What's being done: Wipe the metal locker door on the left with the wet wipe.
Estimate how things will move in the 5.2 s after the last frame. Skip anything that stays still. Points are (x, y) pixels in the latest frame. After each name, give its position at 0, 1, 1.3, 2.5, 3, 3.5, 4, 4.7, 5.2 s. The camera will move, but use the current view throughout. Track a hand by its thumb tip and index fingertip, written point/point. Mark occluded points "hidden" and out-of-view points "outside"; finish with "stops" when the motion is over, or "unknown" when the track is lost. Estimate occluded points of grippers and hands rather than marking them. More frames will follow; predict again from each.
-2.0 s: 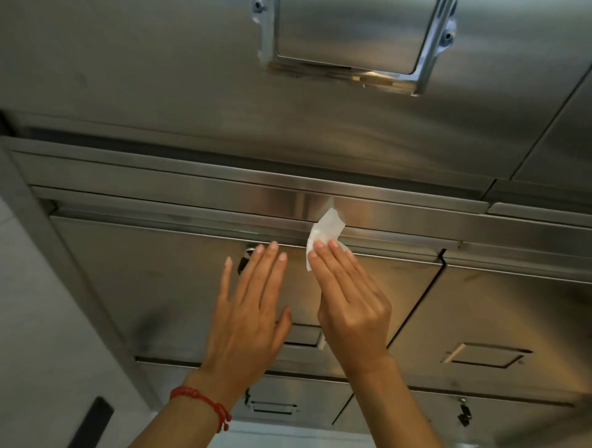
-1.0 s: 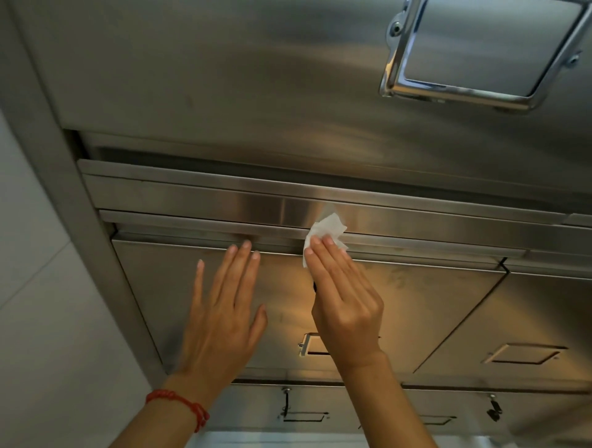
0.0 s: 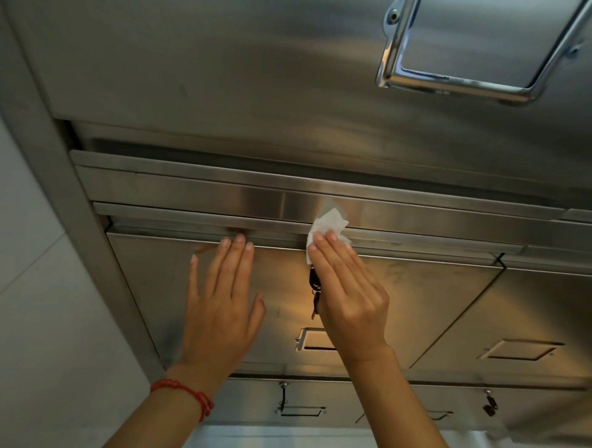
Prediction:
white wet wipe: (327, 230) (302, 226) (326, 229) (369, 234) (373, 232) (370, 232) (396, 234) (379, 234) (394, 234)
left hand: (258, 288)/(245, 241) (259, 289)/(246, 241) (259, 289)/(246, 241) (259, 288)/(245, 241) (258, 285)/(245, 241) (258, 286)/(250, 240) (256, 295)/(249, 245) (258, 302)/(251, 253) (257, 301)/(249, 252)
right hand: (321, 255)/(314, 239) (305, 251)/(290, 237) (319, 256)/(314, 241) (364, 258)/(355, 244) (371, 261)/(362, 243) (368, 260)/(361, 243) (390, 262)/(385, 243) (376, 261)/(368, 245) (390, 264)/(384, 246)

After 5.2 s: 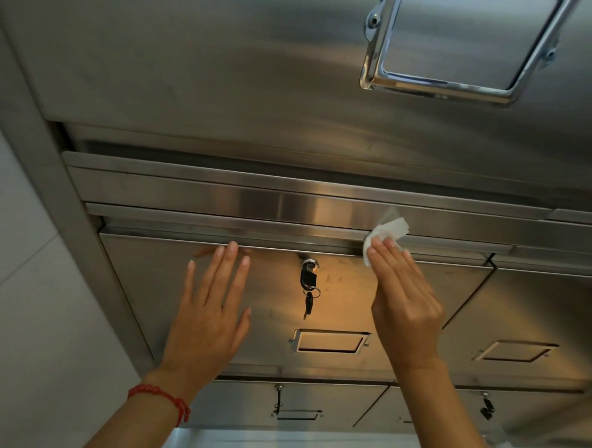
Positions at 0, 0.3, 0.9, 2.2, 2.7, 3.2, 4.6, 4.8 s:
white wet wipe: (384, 235) (369, 233) (385, 234) (244, 219) (234, 218) (216, 217) (156, 209) (154, 209)
left hand: (248, 301)/(241, 252) (247, 302)/(241, 253) (245, 303)/(239, 254) (186, 303)/(179, 252) (176, 302)/(168, 252) (175, 302)/(166, 252) (182, 302)/(166, 256) (180, 301)/(164, 254)
right hand: (380, 264)/(374, 246) (363, 262)/(357, 244) (377, 264)/(374, 244) (240, 246)/(231, 231) (233, 246)/(221, 231) (217, 244)/(207, 231) (163, 238)/(153, 229) (163, 238)/(153, 227)

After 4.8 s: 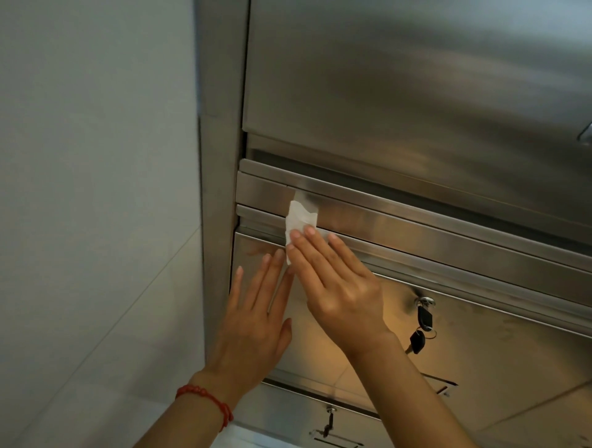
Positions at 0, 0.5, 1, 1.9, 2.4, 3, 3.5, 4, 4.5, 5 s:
white wet wipe: (300, 223) (290, 217) (269, 211) (300, 223) (296, 221) (289, 221) (289, 218) (298, 221) (338, 235) (392, 284)
left hand: (290, 311)/(284, 262) (291, 313)/(285, 265) (290, 313)/(284, 269) (274, 307)/(268, 259) (264, 301)/(251, 255) (264, 301)/(251, 255) (264, 303)/(253, 255) (263, 305)/(253, 256) (285, 316)/(273, 264) (335, 336)/(325, 291)
right hand: (306, 252)/(292, 238) (293, 249)/(280, 233) (270, 243)/(259, 228) (308, 251)/(293, 237) (301, 249)/(286, 236) (298, 249)/(281, 236) (293, 250)/(280, 234) (306, 248)/(289, 235) (338, 267)/(329, 250) (400, 316)/(383, 297)

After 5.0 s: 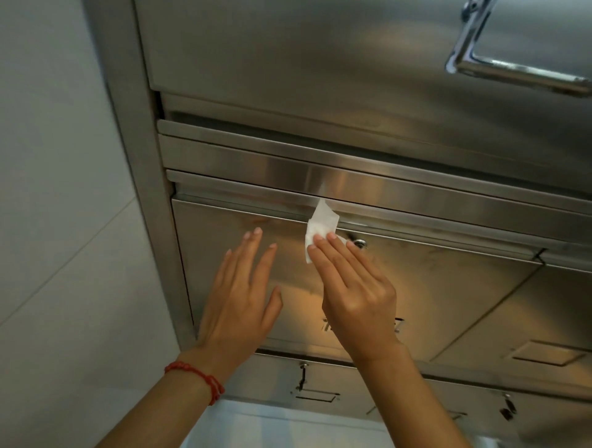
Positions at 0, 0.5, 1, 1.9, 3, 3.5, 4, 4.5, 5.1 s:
white wet wipe: (321, 228) (458, 295) outside outside (540, 373) (515, 381) (505, 384) (485, 381) (472, 382)
left hand: (277, 283)/(269, 247) (403, 343)/(380, 312) outside/(538, 362) outside/(578, 350) (526, 395)/(509, 367) (496, 397)/(490, 373) (478, 403)/(477, 380) (451, 393)/(452, 371) (425, 382)/(433, 363)
right hand: (329, 254)/(315, 241) (468, 333)/(449, 311) outside outside (536, 398)/(538, 386) (514, 401)/(511, 389) (496, 400)/(499, 394) (481, 394)/(478, 387) (471, 396)/(462, 382)

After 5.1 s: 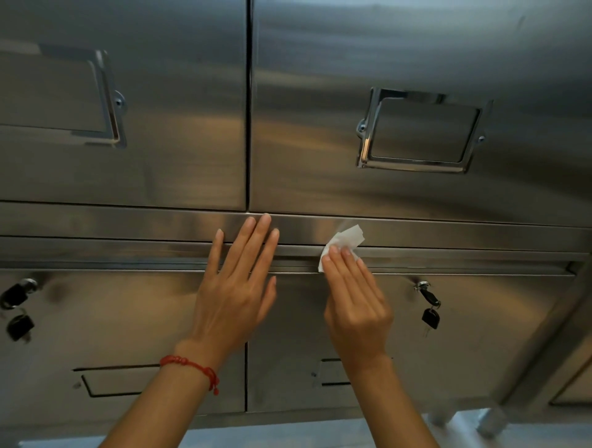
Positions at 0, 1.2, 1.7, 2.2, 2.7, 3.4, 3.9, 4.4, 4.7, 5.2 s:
white wet wipe: (342, 243) (313, 243) (294, 241) (281, 242) (295, 243) (297, 243) (325, 245) (337, 245) (339, 245) (345, 245)
left hand: (269, 268)/(270, 224) (250, 259)/(243, 212) (251, 260)/(242, 211) (252, 263)/(245, 213) stops
right hand: (342, 266)/(330, 253) (310, 266)/(300, 254) (289, 266)/(281, 253) (278, 267)/(269, 253) (292, 270)/(283, 254) (297, 268)/(287, 256) (325, 269)/(313, 256) (333, 269)/(324, 255) (334, 269)/(329, 255) (337, 269)/(333, 256)

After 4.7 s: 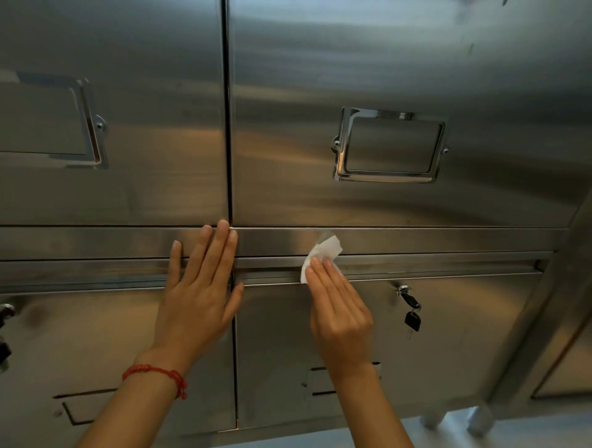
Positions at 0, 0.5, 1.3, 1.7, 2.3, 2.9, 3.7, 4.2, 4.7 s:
white wet wipe: (321, 254) (327, 254) (350, 255) (354, 256) (348, 256) (375, 255) (387, 256) (385, 256) (380, 253)
left hand: (239, 277)/(228, 227) (239, 277)/(228, 227) (240, 277)/(227, 227) (240, 277)/(228, 227) (241, 278)/(228, 228) (242, 278)/(229, 228) (241, 277)/(227, 227) (252, 273)/(241, 225) (292, 260)/(292, 211)
right hand: (317, 277)/(312, 264) (320, 278)/(316, 265) (340, 280)/(340, 264) (345, 281)/(345, 266) (343, 279)/(338, 265) (356, 284)/(362, 266) (366, 287)/(374, 266) (365, 283)/(371, 265) (370, 286)/(369, 263)

